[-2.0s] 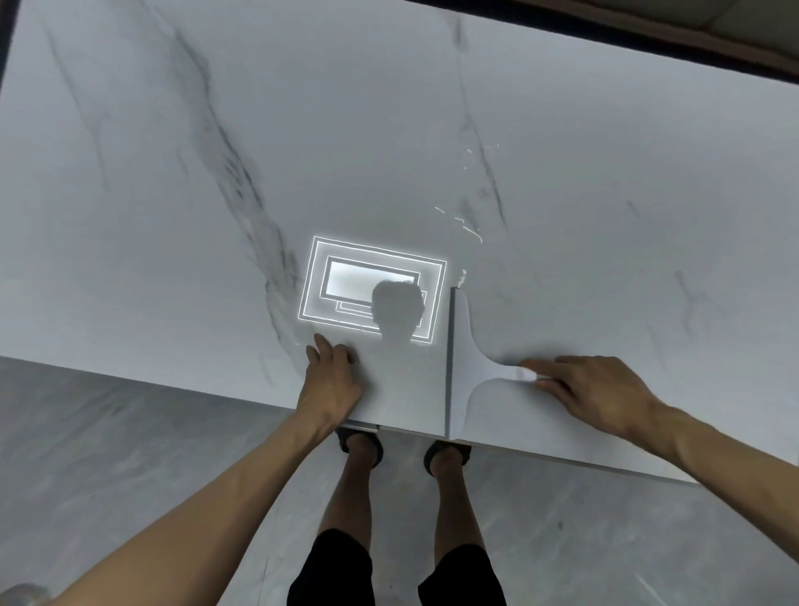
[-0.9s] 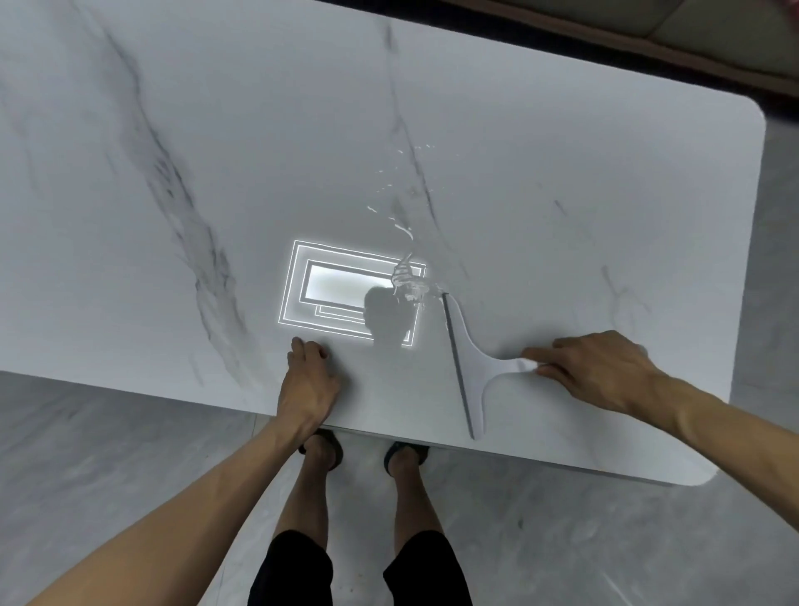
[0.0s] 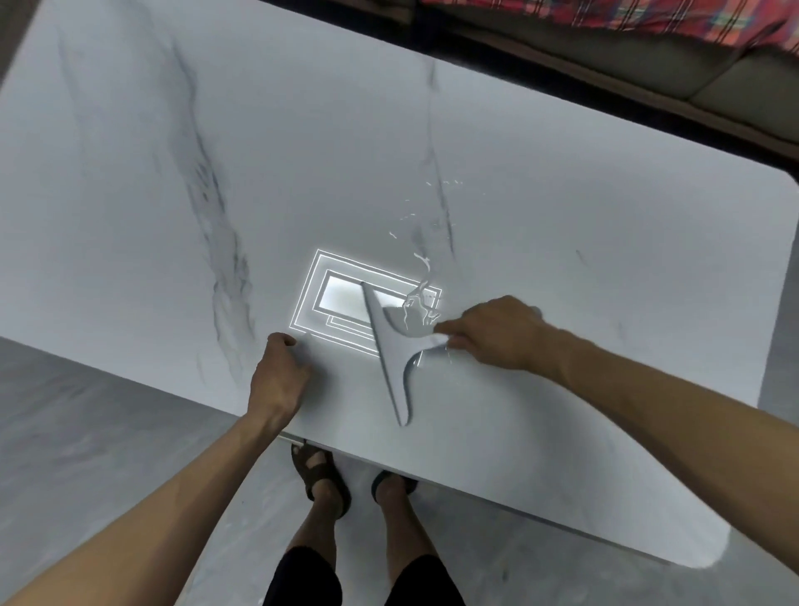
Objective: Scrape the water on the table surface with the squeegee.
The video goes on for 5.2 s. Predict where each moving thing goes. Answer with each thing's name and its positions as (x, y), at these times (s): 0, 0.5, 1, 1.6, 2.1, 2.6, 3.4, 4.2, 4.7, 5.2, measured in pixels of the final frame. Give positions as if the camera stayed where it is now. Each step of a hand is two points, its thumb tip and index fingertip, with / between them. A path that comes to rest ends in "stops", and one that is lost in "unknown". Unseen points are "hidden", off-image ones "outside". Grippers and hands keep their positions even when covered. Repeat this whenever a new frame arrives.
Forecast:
white plastic squeegee: (402, 349) (480, 209) (468, 81) (515, 101) (423, 116) (488, 240) (531, 223) (581, 211) (555, 102) (391, 234)
left hand: (303, 363)/(292, 342) (353, 270)/(351, 272) (350, 250)/(349, 232) (355, 253)/(356, 237) (352, 257)/(353, 241) (343, 262)/(342, 254) (413, 259)/(413, 243) (417, 256)/(416, 246) (366, 253)/(365, 261) (345, 330)/(349, 314)
right hand: (446, 337)/(439, 334) (534, 217)/(522, 207) (478, 117)/(478, 95) (527, 122)/(520, 131) (450, 179)/(449, 138) (565, 274)/(516, 233) (571, 278)/(560, 235) (574, 255)/(563, 253) (533, 150)/(551, 121) (450, 271)/(419, 239)

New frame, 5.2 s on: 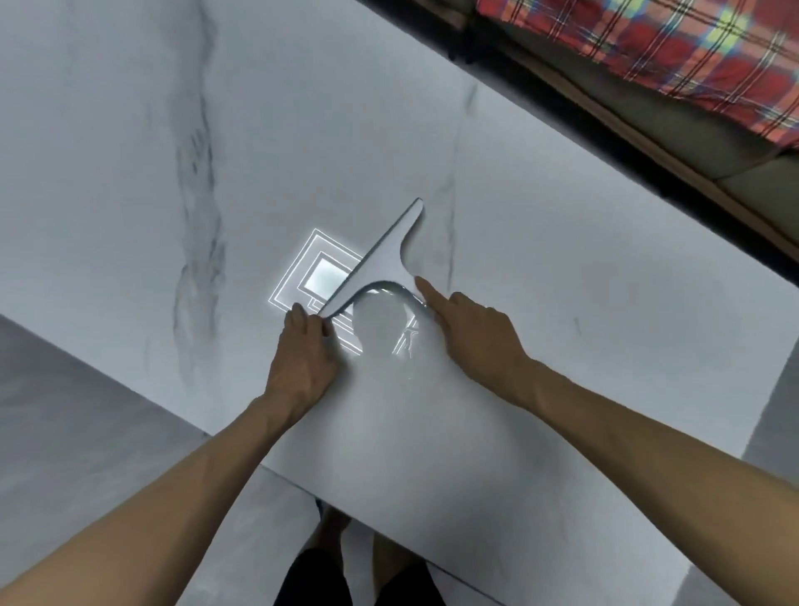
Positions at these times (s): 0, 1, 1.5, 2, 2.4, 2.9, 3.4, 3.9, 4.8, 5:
white plastic squeegee: (387, 265) (289, 453) (381, 416) (541, 460) (329, 495) (492, 537) (383, 550) (367, 493) (441, 579) (508, 578)
left hand: (314, 353)/(323, 335) (234, 398)/(251, 382) (287, 436)/(302, 414) (357, 456)/(372, 442) (305, 458)/(296, 431) (375, 533)/(380, 508) (316, 532)/(309, 514) (320, 521)/(312, 498) (398, 548)/(402, 522) (415, 559)/(425, 530)
right hand: (441, 318)/(415, 277) (358, 478)/(336, 441) (451, 451)/(438, 418) (608, 535)/(594, 493) (392, 520)/(376, 490) (565, 578)/(548, 540) (450, 557)/(428, 532) (438, 509)/(423, 489) (507, 599)/(489, 574) (576, 598)/(552, 567)

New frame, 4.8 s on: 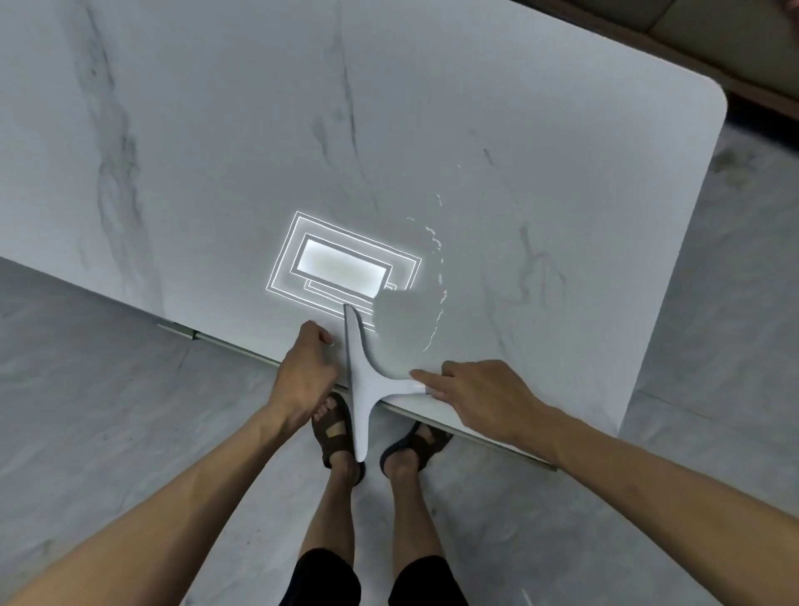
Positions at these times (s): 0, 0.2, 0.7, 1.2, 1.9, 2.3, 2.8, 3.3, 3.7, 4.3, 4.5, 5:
white plastic squeegee: (373, 386) (437, 375) (448, 383) (401, 320) (551, 147) outside (543, 152) (588, 20) (433, 127) (465, 163) (384, 210) (573, 195)
left hand: (328, 365)/(330, 344) (349, 377)/(355, 350) (346, 364)/(348, 341) (329, 347)/(326, 328) (359, 250)/(355, 235) (372, 202)/(376, 187) (383, 192)/(381, 176) (376, 195)/(383, 181) (339, 213)/(349, 197) (339, 218)/(347, 196) (325, 213)/(334, 189) (436, 198)/(441, 183)
right hand: (438, 395)/(419, 376) (500, 378)/(478, 360) (504, 379)/(479, 362) (463, 312)/(440, 301) (606, 177)/(591, 173) (547, 4)/(532, 15) (590, 205)/(582, 170) (570, 66)/(574, 43) (490, 185)/(474, 148) (531, 209)/(499, 169) (472, 231)/(424, 201) (649, 231)/(630, 193)

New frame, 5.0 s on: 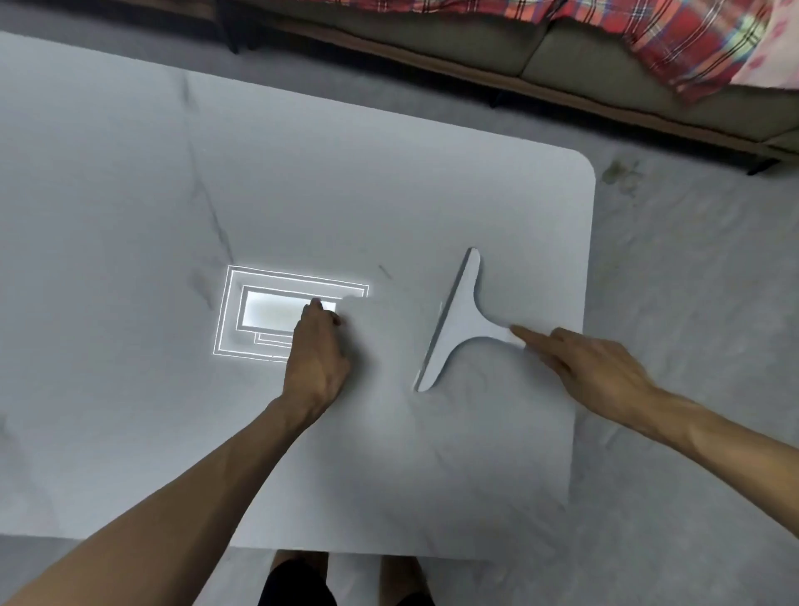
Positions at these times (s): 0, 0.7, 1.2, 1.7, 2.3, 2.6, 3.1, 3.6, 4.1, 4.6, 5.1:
white plastic squeegee: (467, 322) (504, 254) (579, 174) (565, 308) (575, 181) (571, 304) (568, 193) (485, 329) (492, 199) (454, 354) (453, 440)
left hand: (335, 344)/(337, 328) (370, 341)/(365, 315) (376, 338)/(373, 316) (377, 336)/(377, 314) (382, 343)/(380, 319) (385, 348)/(381, 323) (364, 356)/(366, 334) (335, 406)/(340, 383) (304, 460)/(315, 431) (313, 504)/(315, 472) (297, 533)/(292, 529)
right hand: (542, 351)/(517, 319) (540, 316)/(538, 279) (585, 199)/(570, 205) (590, 337)/(587, 311) (586, 227)/(588, 207) (573, 360)/(569, 342) (560, 219)/(566, 207) (504, 406)/(506, 350) (491, 259)/(495, 256) (492, 420)/(482, 373) (490, 506)/(487, 456)

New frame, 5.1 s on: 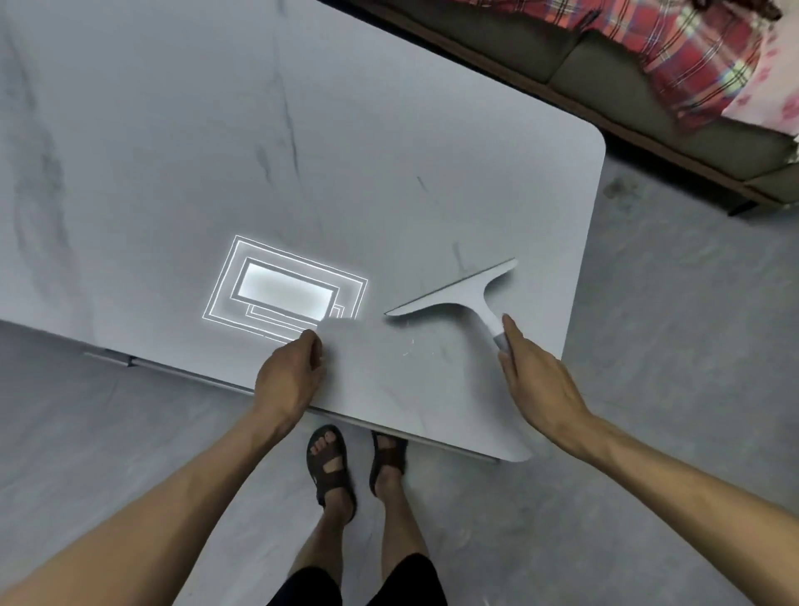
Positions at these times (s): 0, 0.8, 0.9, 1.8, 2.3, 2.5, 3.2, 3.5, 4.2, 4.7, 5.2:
white plastic squeegee: (469, 292) (347, 291) (400, 298) (334, 378) (464, 393) (437, 394) (488, 410) (539, 410) (502, 405) (454, 359) (583, 353)
left hand: (316, 364)/(313, 356) (294, 368)/(292, 345) (318, 377)/(319, 354) (299, 397)/(289, 372) (362, 414)/(361, 385) (363, 402)/(363, 382) (426, 421)/(425, 393) (451, 426)/(446, 399) (425, 379)/(415, 371) (411, 356)/(402, 357) (450, 367)/(448, 350)
right hand: (494, 346)/(495, 311) (421, 316)/(398, 291) (460, 326)/(443, 301) (409, 392)/(371, 366) (534, 415)/(506, 387) (513, 417)/(482, 387) (559, 421)/(531, 399) (604, 421)/(580, 405) (547, 401)/(523, 385) (505, 351)/(486, 346) (644, 374)/(627, 361)

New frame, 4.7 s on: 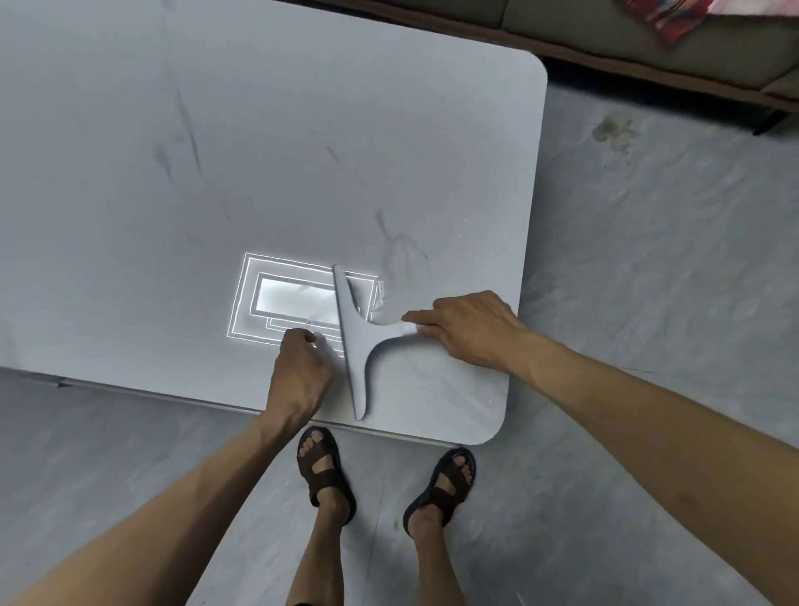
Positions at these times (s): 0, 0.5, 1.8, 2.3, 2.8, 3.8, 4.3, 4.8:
white plastic squeegee: (366, 336) (524, 311) (538, 250) (357, 244) (427, 353) (473, 432) (600, 351) (482, 393)
left hand: (325, 338)/(318, 342) (375, 346)/(379, 329) (352, 347)/(357, 333) (259, 338)/(251, 344) (336, 390)/(337, 373) (419, 447)/(409, 426) (456, 443)/(444, 423) (439, 431)/(431, 419)
right hand: (421, 320)/(406, 317) (594, 325)/(577, 313) (564, 281)/(555, 265) (367, 311)/(366, 260) (517, 376)/(470, 346) (525, 407)/(490, 406) (656, 338)/(619, 333) (525, 364)/(493, 366)

